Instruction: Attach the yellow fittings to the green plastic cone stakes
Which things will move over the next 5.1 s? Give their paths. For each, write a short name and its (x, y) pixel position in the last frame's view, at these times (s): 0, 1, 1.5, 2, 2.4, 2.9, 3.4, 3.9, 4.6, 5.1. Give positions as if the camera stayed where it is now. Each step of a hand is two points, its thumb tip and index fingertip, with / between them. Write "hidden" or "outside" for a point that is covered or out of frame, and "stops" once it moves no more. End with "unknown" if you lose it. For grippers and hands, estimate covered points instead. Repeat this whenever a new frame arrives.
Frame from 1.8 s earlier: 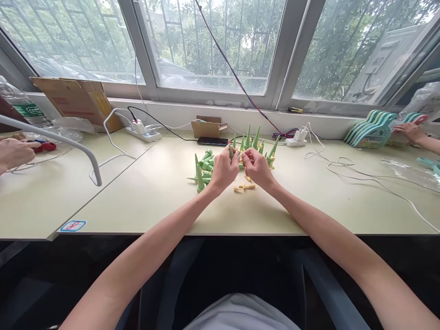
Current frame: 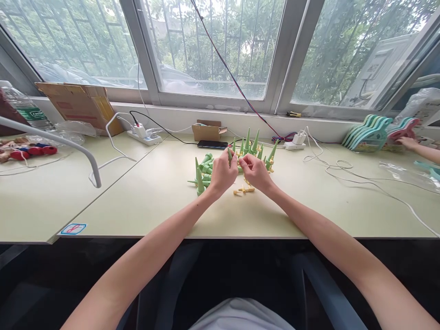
left hand: (237, 156)/(237, 160) (238, 157)/(238, 160) (238, 159)/(239, 161) (240, 160)/(240, 162) stops

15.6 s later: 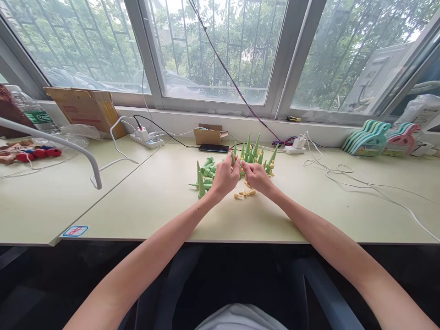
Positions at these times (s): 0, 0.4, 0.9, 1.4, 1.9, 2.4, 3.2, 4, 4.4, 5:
green plastic cone stake: (233, 159) (230, 159) (234, 163) (239, 169) (240, 168) (240, 176) stops
green plastic cone stake: hidden hidden hidden hidden hidden (227, 187) (228, 186) (234, 174) (238, 162) (248, 165)
left hand: (240, 160)/(239, 165) (237, 158)/(238, 164) (242, 168)/(239, 171) (244, 174)/(241, 177) (243, 174)/(242, 172) (230, 163)/(232, 162) (231, 151)/(233, 160) (234, 152)/(235, 162) (236, 153)/(237, 165) (252, 172)/(243, 178)
right hand: (241, 161)/(250, 176) (245, 156)/(254, 175) (250, 153)/(254, 170) (248, 156)/(251, 170) (247, 157)/(246, 167) (247, 156)/(247, 166) (230, 186)/(231, 189) (235, 174)/(239, 178) (242, 162)/(246, 169) (251, 154)/(253, 162)

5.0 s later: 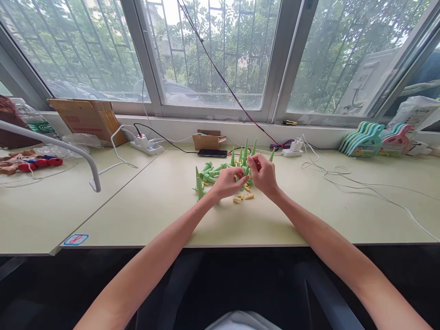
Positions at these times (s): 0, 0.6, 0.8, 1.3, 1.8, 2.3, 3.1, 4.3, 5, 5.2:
green plastic cone stake: (247, 169) (241, 162) (240, 162) (234, 161) (234, 160) (229, 160) (226, 159) (231, 162) stops
small yellow fitting: hidden (246, 188) (246, 188) (246, 188) (244, 188) (240, 180) (239, 175) (238, 171) stops
left hand: (251, 176)/(242, 182) (248, 170)/(238, 179) (242, 167)/(234, 176) (239, 167)/(239, 171) (239, 167)/(239, 172) (235, 163)/(235, 168) (233, 164)/(233, 166) (235, 168)/(236, 167) stops
right hand: (249, 158)/(251, 166) (245, 161)/(248, 170) (242, 166)/(247, 176) (243, 182)/(249, 186) (246, 188)/(247, 191) (241, 182)/(244, 183) (240, 178)/(241, 180) (239, 172)/(241, 179) (239, 170)/(240, 175) (240, 169)/(243, 176)

